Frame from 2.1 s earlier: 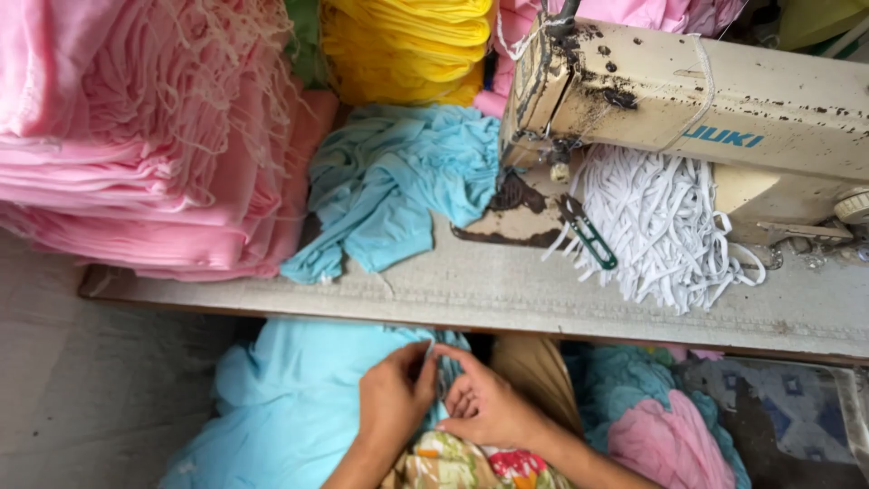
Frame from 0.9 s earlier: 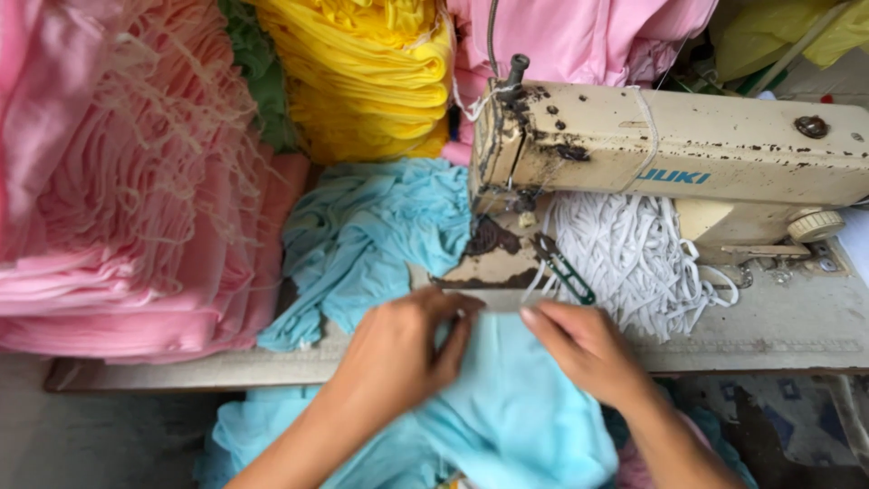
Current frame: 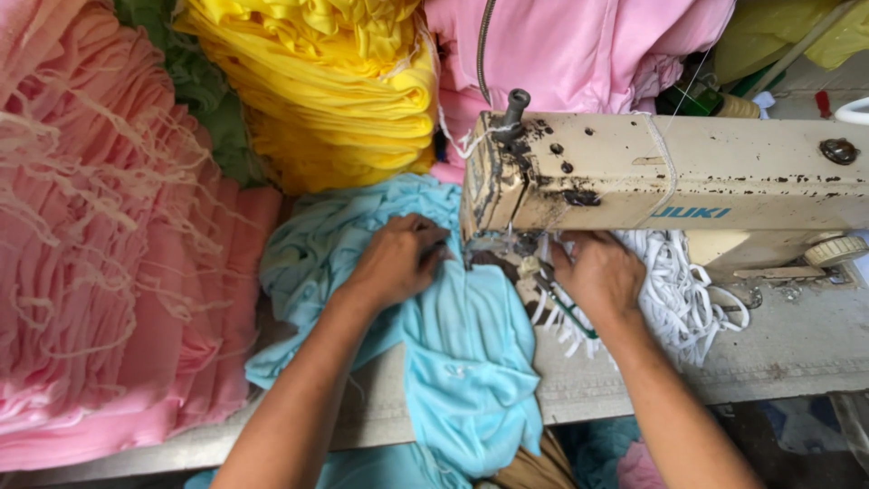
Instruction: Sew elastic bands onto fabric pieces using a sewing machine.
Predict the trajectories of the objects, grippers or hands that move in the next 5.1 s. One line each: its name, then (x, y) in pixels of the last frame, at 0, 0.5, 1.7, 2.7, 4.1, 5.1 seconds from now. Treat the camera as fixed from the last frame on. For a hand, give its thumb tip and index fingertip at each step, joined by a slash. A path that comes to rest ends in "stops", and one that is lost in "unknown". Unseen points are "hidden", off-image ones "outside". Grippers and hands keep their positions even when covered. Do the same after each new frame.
light blue fabric piece: (468, 360) (454, 377) (454, 377) (454, 377) (462, 376) (478, 391)
white elastic band: hidden (512, 340) (477, 423) (472, 300) (476, 344) (506, 302)
left hand: (441, 255)/(449, 237) (488, 353)/(503, 299) (403, 387)/(410, 352) (463, 302)/(468, 295) (451, 298)/(464, 297) (510, 329)/(488, 280)
right hand: (550, 250)/(564, 243) (495, 350)/(480, 341) (543, 375)/(534, 366) (483, 305)/(479, 298) (507, 309)/(482, 305) (763, 299)/(761, 294)

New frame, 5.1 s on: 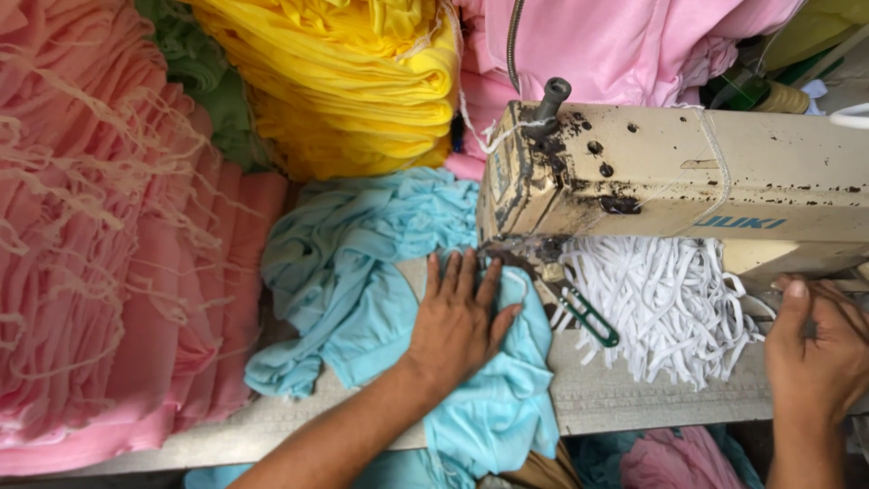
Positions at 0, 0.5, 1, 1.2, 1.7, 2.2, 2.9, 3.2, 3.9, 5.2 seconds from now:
light blue fabric piece: (489, 374) (457, 379) (458, 371) (456, 374) (432, 354) (378, 354) (381, 358) (380, 352) (378, 341) (369, 339)
white elastic band: (516, 283) (478, 313) (470, 312) (476, 308) (475, 272) (472, 302) (468, 340) (466, 339) (465, 318) (468, 371)
green thread snips: (588, 314) (545, 291) (515, 275) (517, 273) (570, 283) stops
left hand: (519, 311)/(498, 259) (477, 309)/(490, 283) (480, 306)/(499, 290) (480, 308)/(507, 286) (377, 405)/(392, 368) (440, 295)/(445, 281) (487, 471)/(493, 421) (468, 443)/(478, 435) (462, 352)/(479, 330) (474, 303)/(458, 292)
right hand: (786, 289)/(784, 283) (572, 305)/(570, 290) (521, 284)/(532, 272) (531, 281)/(540, 272) (485, 344)/(492, 333) (468, 420)/(469, 411) (493, 406)/(502, 346) (491, 421)/(489, 367) (488, 414)/(476, 412) (476, 414)/(492, 424)

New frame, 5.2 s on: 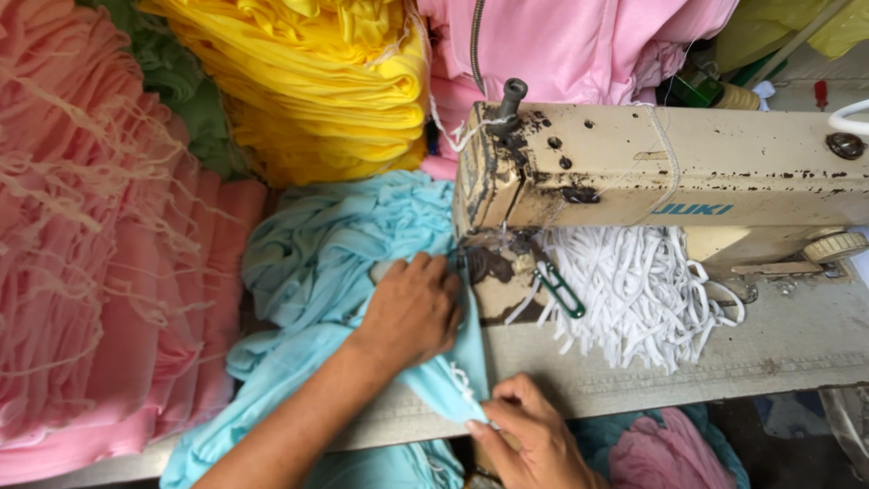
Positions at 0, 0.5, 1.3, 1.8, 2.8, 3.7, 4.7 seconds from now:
light blue fabric piece: (367, 353) (380, 358) (355, 328) (354, 321) (349, 329) (351, 326) (367, 351)
white elastic band: (464, 380) (461, 363) (457, 340) (467, 320) (428, 311) (441, 307) (466, 337)
green thread snips: (559, 289) (559, 289) (559, 289) (544, 281) (464, 339) (559, 313) (587, 324)
left hand: (467, 313)/(452, 303) (471, 457)/(490, 433) (441, 314)/(462, 295) (461, 336)/(465, 303) (421, 357)/(411, 362) (475, 471)/(445, 469) (473, 420)/(457, 407)
right hand: (474, 423)/(490, 432) (494, 426)/(478, 397) (481, 348)/(470, 346) (516, 286)/(520, 262) (452, 347)/(455, 329) (533, 323)/(546, 285) (498, 410)/(499, 424)

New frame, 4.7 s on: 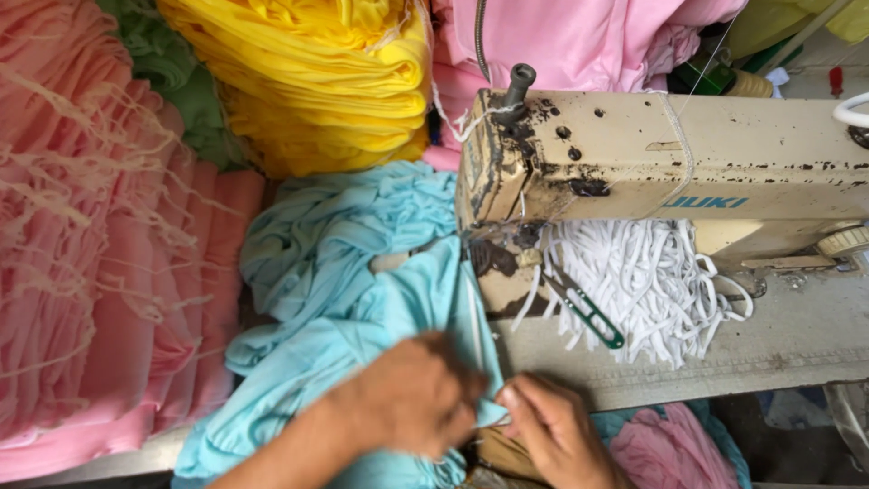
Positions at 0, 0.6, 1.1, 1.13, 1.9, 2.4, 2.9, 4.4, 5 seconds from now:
light blue fabric piece: (373, 340) (368, 344) (363, 312) (363, 309) (384, 348) (387, 344) (367, 317) (353, 301) (331, 291)
left hand: (479, 409)/(463, 396) (483, 367)/(460, 361) (447, 316)/(471, 297) (447, 308)/(468, 292) (497, 402)/(460, 411) (469, 361)/(481, 337) (441, 300)/(467, 284) (451, 323)/(477, 297) (419, 304)/(433, 288)
right hand: (504, 399)/(505, 413) (492, 426)/(485, 412) (487, 348)/(477, 343) (486, 339)/(475, 335) (486, 464)/(482, 448) (493, 456)/(490, 451) (474, 347)/(469, 343) (478, 357)/(470, 351) (447, 391)/(439, 345)

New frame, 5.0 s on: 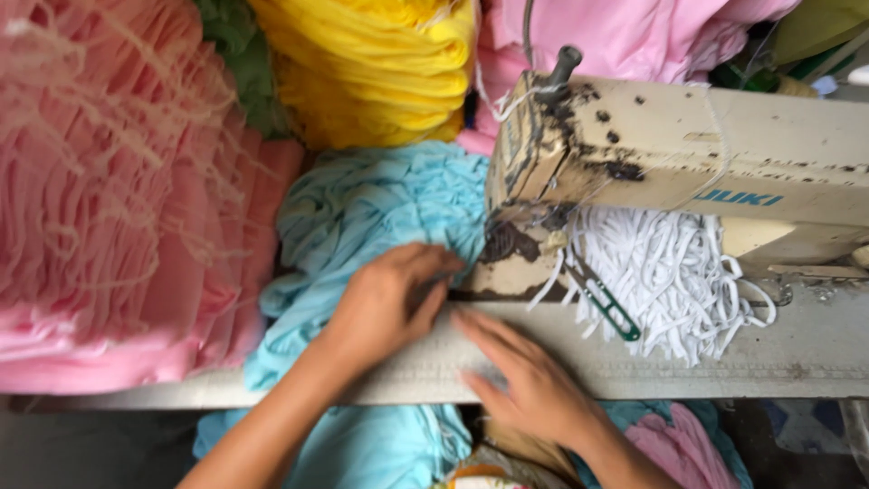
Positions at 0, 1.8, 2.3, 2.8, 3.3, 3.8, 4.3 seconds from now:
light blue fabric piece: (360, 265) (338, 312) stops
light blue fabric piece: (387, 446) outside (479, 355) (489, 363) (469, 429) stops
white elastic band: hidden hidden hidden (570, 296) (558, 281) (421, 346) (450, 349)
left hand: (442, 287)/(458, 273) (475, 453)/(496, 382) (463, 237)/(468, 228) (466, 232)/(471, 220) (494, 381)/(497, 342) (317, 334)/(312, 316) (268, 335)/(281, 328)
right hand: (462, 377)/(458, 331) (528, 409)/(525, 422) (511, 239)/(525, 237) (564, 301)/(555, 282) (573, 305)/(567, 292) (515, 370)/(504, 359) (622, 336)/(614, 320)

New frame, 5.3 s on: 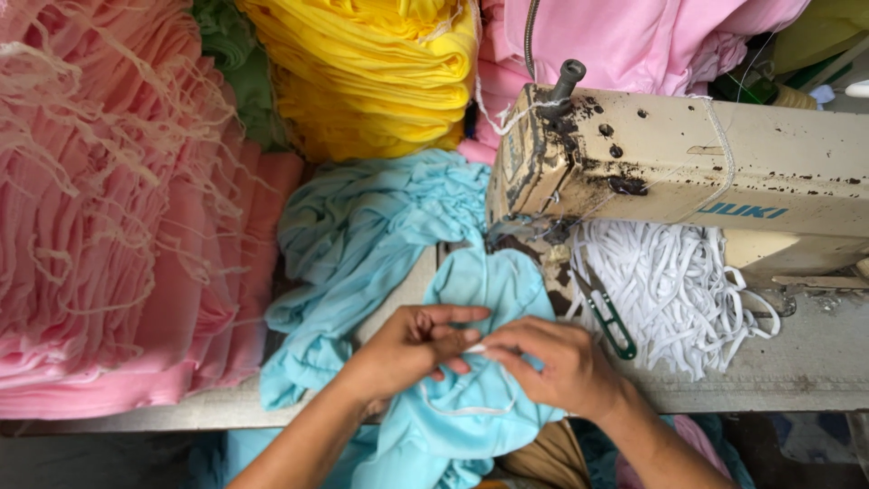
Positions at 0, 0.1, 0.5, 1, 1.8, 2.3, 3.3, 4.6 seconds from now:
light blue fabric piece: (475, 367) (475, 367) (475, 367) (492, 361) (486, 365) (496, 363) (458, 347) (449, 330)
white elastic band: (472, 380) (475, 371) (487, 324) (486, 324) (490, 313) (525, 259) (495, 299) (494, 250)
green thread snips: (607, 318) (607, 318) (607, 318) (607, 318) (607, 318) (607, 318) (624, 292) (605, 283)
left hand: (476, 337)/(491, 314) (494, 331)/(499, 304) (486, 269)/(485, 264) (487, 279)/(483, 259) (469, 265)/(481, 266) (530, 290)/(509, 238) (483, 294)/(492, 280) (425, 380)/(414, 311)
right hand: (487, 353)/(487, 346) (495, 319)/(490, 312) (505, 276)/(503, 271) (502, 279)/(498, 268) (526, 287)/(502, 277) (796, 270)/(813, 265) (635, 297)/(634, 282) (490, 312)/(500, 301)

